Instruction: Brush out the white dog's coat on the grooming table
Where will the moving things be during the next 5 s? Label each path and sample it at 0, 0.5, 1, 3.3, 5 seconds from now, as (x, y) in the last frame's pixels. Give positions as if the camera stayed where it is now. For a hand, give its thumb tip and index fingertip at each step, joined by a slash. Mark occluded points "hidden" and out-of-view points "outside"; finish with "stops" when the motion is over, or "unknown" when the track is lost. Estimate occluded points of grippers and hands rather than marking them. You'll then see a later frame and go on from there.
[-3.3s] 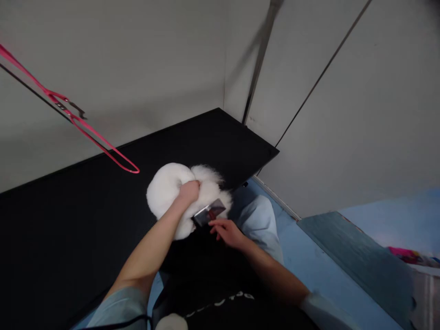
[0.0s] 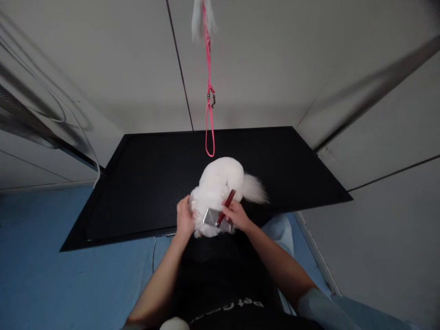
slicker brush with red handle: (219, 218) (219, 215) (231, 203) (228, 209) (240, 195)
left hand: (199, 212)/(198, 204) (211, 226)/(207, 208) unknown
right hand: (226, 200)/(228, 200) (227, 202)/(229, 200) (231, 200)/(232, 198) (229, 203)/(231, 199) (242, 192)/(243, 192)

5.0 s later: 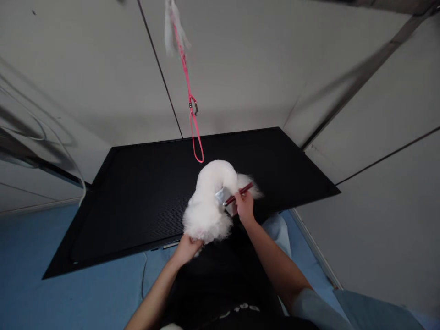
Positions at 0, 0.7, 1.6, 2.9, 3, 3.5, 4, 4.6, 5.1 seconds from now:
slicker brush with red handle: (230, 199) (212, 229) (217, 224) (219, 217) (222, 208) (218, 227) (226, 183) (209, 195) (210, 195)
fluffy white dog: (210, 196) (211, 193) hidden (212, 194) (210, 193) (211, 193) (209, 179) (203, 179) (205, 180)
left hand: (204, 241)/(205, 233) (211, 235)/(207, 219) unknown
right hand: (232, 196)/(233, 196) (219, 205)/(220, 202) (224, 204)/(225, 200) (219, 201)/(221, 199) (224, 196)/(227, 196) (220, 209)/(220, 205) (223, 185)/(224, 181) (209, 184)/(210, 180) (207, 191)/(208, 188)

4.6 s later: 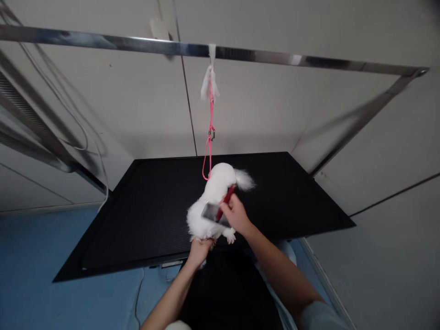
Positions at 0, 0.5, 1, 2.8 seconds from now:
slicker brush with red handle: (219, 214) (220, 213) (234, 208) (245, 226)
fluffy white dog: (213, 197) (214, 198) (218, 198) (229, 217)
left hand: (212, 239)/(214, 232) (214, 240)/(216, 231) (222, 232)/(223, 222) (218, 258)/(223, 247)
right hand: (219, 202)/(221, 198) (218, 209)/(218, 206) (237, 200)/(238, 198) (242, 231)/(245, 234)

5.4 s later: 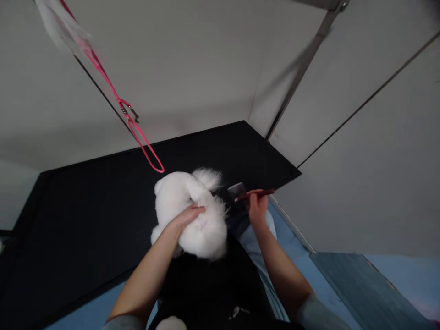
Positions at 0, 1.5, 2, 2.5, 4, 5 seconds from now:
slicker brush with red handle: (242, 196) (229, 216) (247, 192) (229, 210) (252, 199) (252, 189)
right hand: (242, 197)/(241, 197) (245, 201)/(247, 199) (250, 189)/(251, 186) (245, 193)/(247, 191) (259, 194)/(261, 191) (256, 184)/(258, 182)

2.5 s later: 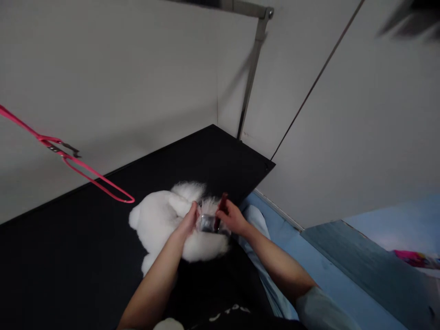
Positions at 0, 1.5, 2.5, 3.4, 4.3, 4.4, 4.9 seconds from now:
slicker brush with red handle: (215, 223) (236, 205) (233, 195) (213, 217) (220, 215) (230, 200) (247, 189)
right hand: (227, 201)/(229, 198) (241, 198)/(242, 194) (236, 189)/(237, 186) (216, 199)/(217, 195) (231, 198)/(232, 195) (235, 193)/(237, 191) (250, 191)/(250, 189)

